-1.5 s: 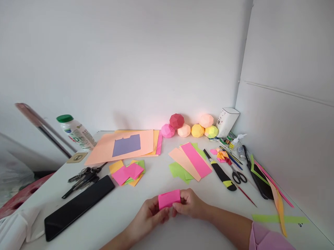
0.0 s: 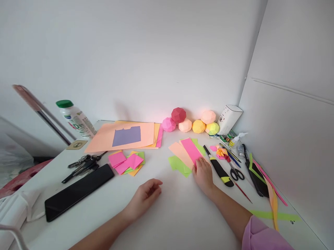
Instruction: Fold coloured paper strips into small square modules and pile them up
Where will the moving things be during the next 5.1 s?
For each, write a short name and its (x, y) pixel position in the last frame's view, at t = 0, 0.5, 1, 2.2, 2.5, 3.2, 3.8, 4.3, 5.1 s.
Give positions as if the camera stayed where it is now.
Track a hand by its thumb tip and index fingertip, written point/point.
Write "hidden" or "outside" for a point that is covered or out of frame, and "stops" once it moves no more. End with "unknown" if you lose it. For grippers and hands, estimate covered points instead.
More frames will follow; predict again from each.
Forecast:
pink paper strip: (192, 150) (192, 151) hidden (172, 211) (169, 197) (164, 208) (165, 206) stops
left hand: (160, 187)/(162, 186) (161, 191)/(164, 194) (153, 182)/(161, 173) (169, 208)/(175, 199) (165, 194)/(170, 191) (163, 192)/(164, 194) (162, 192)/(165, 193) stops

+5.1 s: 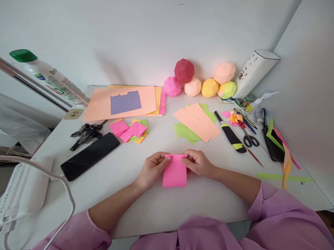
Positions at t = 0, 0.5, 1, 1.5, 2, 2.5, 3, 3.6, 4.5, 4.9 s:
pink paper strip: (175, 172) (175, 171) (175, 171) (175, 172) (175, 172) (175, 177) (176, 177) (183, 155) (182, 152) (181, 152)
left hand: (170, 157)/(172, 158) (170, 158)/(172, 158) (170, 158)/(172, 158) (170, 158)/(172, 158) (171, 158)/(173, 159) (174, 161)/(176, 162) (175, 161)/(177, 162) (179, 163)/(176, 167) (178, 161)/(174, 167) (171, 157)/(166, 166)
right hand: (182, 161)/(183, 163) (182, 160)/(184, 163) (182, 160)/(184, 163) (182, 160)/(184, 163) (182, 161)/(183, 163) (182, 162)/(181, 164) (181, 162)/(182, 164) (192, 142)/(194, 146) stops

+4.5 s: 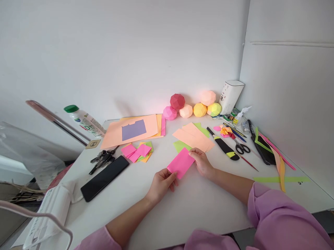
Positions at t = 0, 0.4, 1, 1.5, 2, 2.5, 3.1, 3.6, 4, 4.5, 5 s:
pink paper strip: (181, 164) (179, 164) (187, 204) (189, 205) (188, 200) (190, 189) (172, 182) (174, 176) (176, 177) stops
left hand: (178, 172)/(175, 179) (171, 169)/(168, 178) (179, 192)/(173, 194) (177, 194)/(173, 195) (179, 188)/(172, 192) (174, 187)/(172, 193) (169, 168)/(181, 171) (174, 174)/(181, 168) (176, 183)/(183, 171) (175, 182)/(183, 172) (172, 187)/(184, 173)
right hand: (189, 153)/(191, 155) (189, 154)/(190, 157) (181, 190)/(180, 187) (184, 188)/(182, 189) (178, 183)/(179, 182) (181, 171)/(184, 173) (180, 196)/(181, 197) (181, 174)/(182, 179) (181, 171)/(183, 173) stops

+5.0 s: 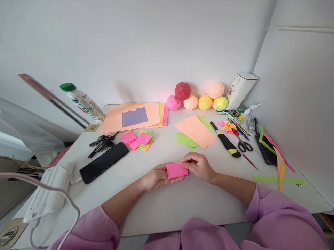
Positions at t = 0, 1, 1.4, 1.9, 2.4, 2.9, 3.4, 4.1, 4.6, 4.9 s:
pink paper strip: (177, 170) (177, 171) (177, 169) (179, 167) (178, 169) (180, 175) (181, 168) (179, 162) (176, 159) (173, 157)
left hand: (172, 178)/(185, 165) (171, 181)/(185, 167) (169, 175)/(183, 165) (174, 163)/(180, 163) (174, 165)/(179, 166) (179, 170)/(180, 175) (179, 170)/(174, 176) (178, 167)/(175, 173) (176, 165)/(173, 170) (173, 162)/(171, 168)
right hand: (182, 164)/(183, 165) (182, 164)/(181, 164) (183, 162)/(182, 163) (184, 161)/(182, 162) (183, 163)/(182, 164) (182, 168)/(183, 171) (185, 161)/(185, 164) (180, 170)/(180, 160) (184, 165)/(183, 154) (184, 162)/(183, 152)

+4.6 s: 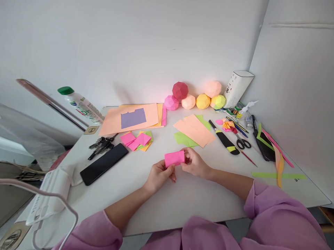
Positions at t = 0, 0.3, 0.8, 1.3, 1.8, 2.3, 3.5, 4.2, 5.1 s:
pink paper strip: (175, 158) (172, 156) (173, 157) (175, 159) (181, 153) (177, 164) (176, 165) (179, 175) (177, 173)
left hand: (174, 164)/(173, 169) (172, 161)/(170, 167) (175, 163)/(172, 169) (177, 166)/(175, 170) (171, 162)/(170, 165) (175, 166)/(174, 167) (170, 160)/(171, 158) (177, 167)/(176, 170) (174, 165)/(173, 168)
right hand: (183, 164)/(181, 153) (183, 161)/(181, 151) (183, 161)/(181, 151) (178, 166)/(177, 160) (183, 160)/(183, 153) (182, 160)/(180, 162) (181, 171)/(176, 162) (181, 168)/(182, 171) (180, 167)/(179, 168)

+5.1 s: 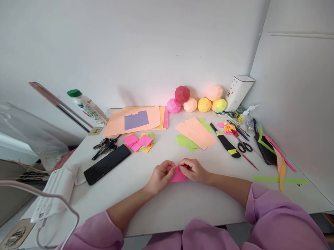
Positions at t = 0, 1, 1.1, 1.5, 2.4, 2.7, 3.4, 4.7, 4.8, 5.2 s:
pink paper strip: (178, 175) (178, 163) (178, 163) (151, 142) (141, 140) stops
peach paper strip: (193, 135) (193, 135) (193, 135) (193, 135) (190, 134) (173, 143) (141, 176) (154, 187) (152, 177) (164, 165)
left hand: (176, 167)/(174, 170) (179, 169)/(177, 170) (179, 169)/(178, 170) (156, 147)/(157, 151) (165, 154)/(166, 152) (165, 152)/(174, 155) (167, 157)/(179, 159) (166, 160)/(176, 159) (168, 161)/(174, 157) (168, 160)/(178, 158)
right hand: (182, 169)/(180, 169) (181, 167)/(181, 165) (181, 169)/(180, 165) (195, 148)/(193, 145) (202, 144)/(200, 142) (194, 151)/(193, 154) (179, 194)/(178, 193) (183, 189)/(184, 190) (181, 191)/(182, 189) (186, 166)/(191, 170)

